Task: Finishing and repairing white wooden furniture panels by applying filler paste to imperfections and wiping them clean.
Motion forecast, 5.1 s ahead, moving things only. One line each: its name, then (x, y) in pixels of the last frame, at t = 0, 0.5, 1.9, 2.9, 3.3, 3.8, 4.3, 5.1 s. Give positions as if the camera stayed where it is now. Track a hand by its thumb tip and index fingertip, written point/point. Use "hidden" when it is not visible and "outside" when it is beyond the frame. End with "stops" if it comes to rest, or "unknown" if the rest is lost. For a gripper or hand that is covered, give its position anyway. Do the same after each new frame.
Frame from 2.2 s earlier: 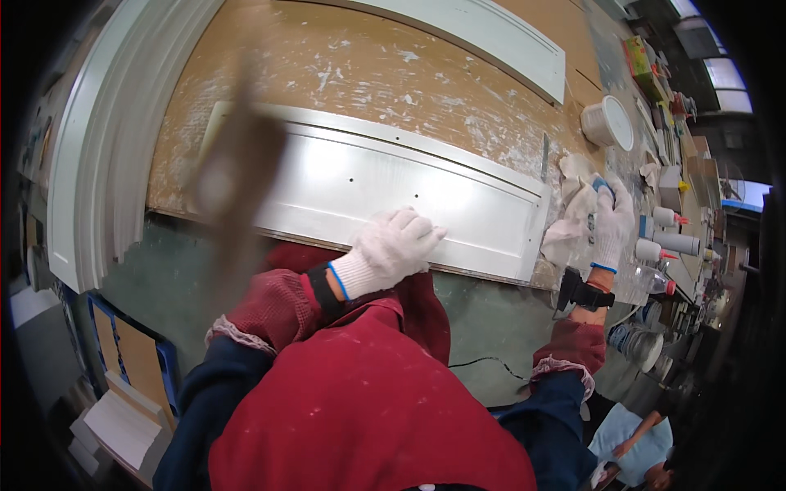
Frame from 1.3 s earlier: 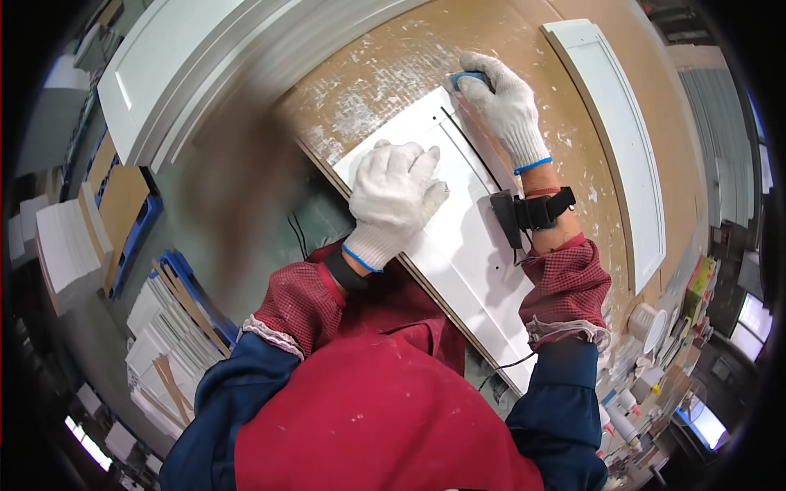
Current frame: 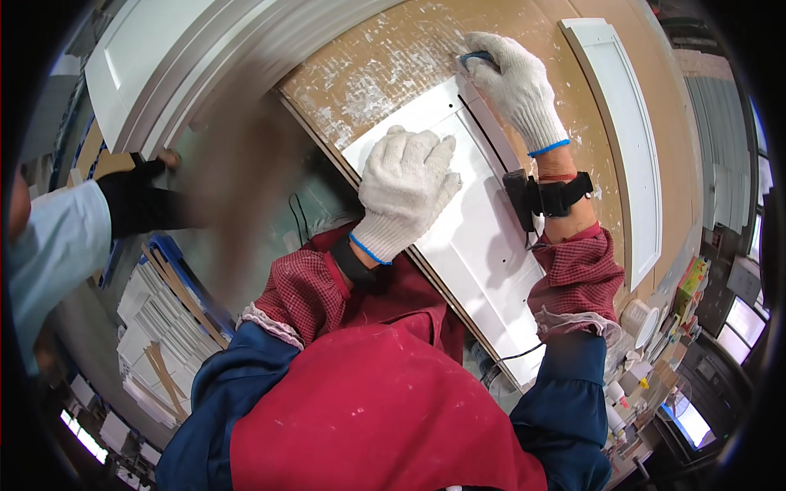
small blue sanding sponge: (475, 59) (475, 60) (513, 95) (516, 98) (509, 102) (504, 110) (501, 110) (429, 159)
left hand: (449, 182)/(449, 143) (449, 182)/(449, 144) (446, 213)/(449, 197) (447, 264)/(468, 248) (446, 267)/(467, 250) (447, 265)/(455, 255) (450, 259)/(461, 249) (451, 275)/(470, 260)
right hand: (470, 61)/(471, 40) (473, 63)/(475, 38) (493, 90)/(501, 84) (487, 89)/(504, 86) (480, 99)/(495, 94) (473, 105)/(495, 94) (475, 110)/(493, 95) (411, 162)/(427, 139)

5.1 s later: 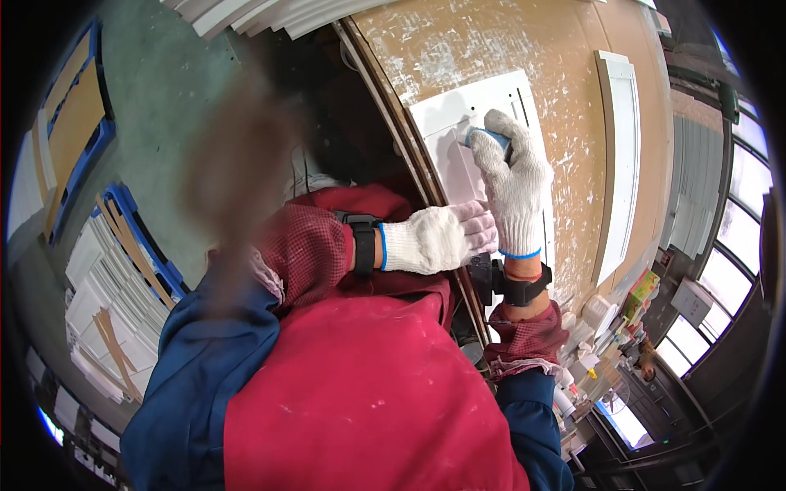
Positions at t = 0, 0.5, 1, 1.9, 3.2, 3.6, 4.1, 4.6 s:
small blue sanding sponge: (488, 139) (479, 134) (473, 138) (456, 149) (451, 152) (456, 154) (448, 150) (436, 121)
left hand: (462, 250)/(482, 238) (462, 240)/(488, 249) (470, 264)/(485, 254) (465, 275)/(475, 264) (469, 258)/(484, 257) (473, 259)/(488, 256) (468, 263)/(480, 261) (477, 270)/(494, 255)
right hand: (474, 137)/(484, 120) (462, 121)/(471, 118) (468, 123)/(463, 128) (437, 152)/(457, 127) (432, 158)/(463, 134) (437, 156)/(470, 133) (431, 153)/(456, 127) (433, 132)/(432, 95)

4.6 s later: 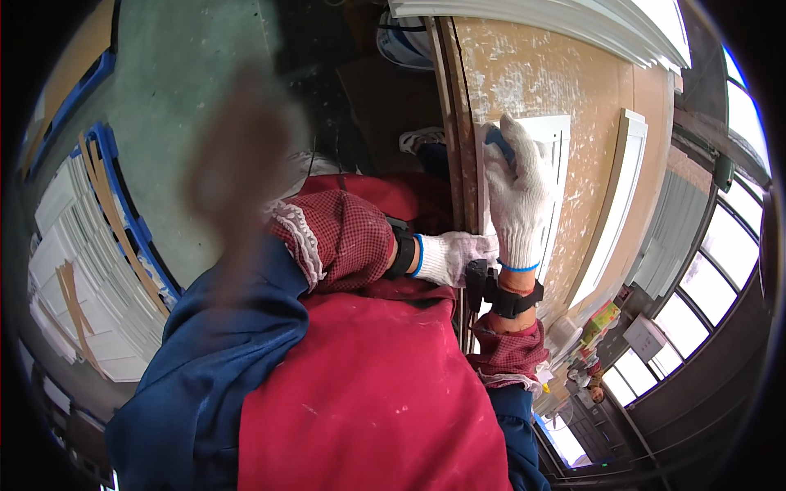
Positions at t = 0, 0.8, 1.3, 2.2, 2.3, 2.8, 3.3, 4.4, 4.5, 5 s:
small blue sanding sponge: (497, 142) (492, 138) (499, 147) (504, 145) (502, 144) (495, 134) (504, 132) (501, 173) (504, 171) (503, 206)
left hand: (482, 280)/(499, 269) (475, 283)/(488, 279) (469, 275)/(486, 267) (481, 236)/(493, 248) (483, 240)/(494, 253) (482, 273)/(497, 277) (485, 253)/(497, 262) (467, 278)/(473, 284) (467, 278)/(473, 284) (468, 293)/(472, 288)
right hand: (491, 151)/(502, 119) (487, 146)/(500, 115) (484, 156)/(497, 123) (497, 154)/(513, 125) (493, 157)/(508, 127) (489, 142)/(502, 111) (496, 142)/(512, 110) (492, 172)/(517, 162) (495, 171)/(519, 161) (490, 214)/(512, 187)

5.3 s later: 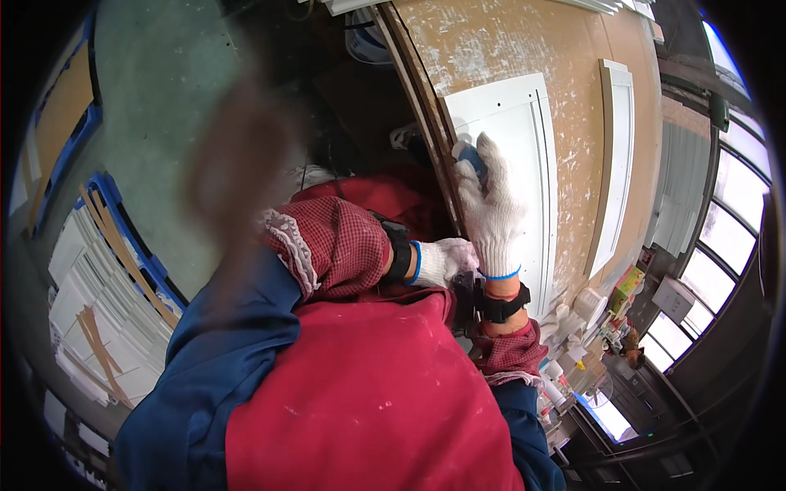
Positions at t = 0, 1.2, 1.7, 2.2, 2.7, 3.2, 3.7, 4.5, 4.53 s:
small blue sanding sponge: (472, 160) (475, 157) (483, 192) (473, 180) (476, 210) (477, 238) (478, 263) (470, 200) (472, 207)
left hand: (460, 286)/(470, 280) (457, 285)/(478, 278) (451, 291)/(455, 289) (434, 288)/(457, 275) (405, 303)/(425, 291) (467, 370)/(458, 319) (399, 265)/(428, 209) (426, 145)/(465, 113) (426, 145)/(465, 113)
right hand: (459, 172)/(481, 141) (464, 168)/(487, 141) (470, 193)/(493, 168) (458, 178)/(483, 158) (481, 175)/(501, 160) (427, 187)/(437, 176) (466, 261)/(490, 252) (459, 194)/(489, 185) (461, 202)/(490, 194)

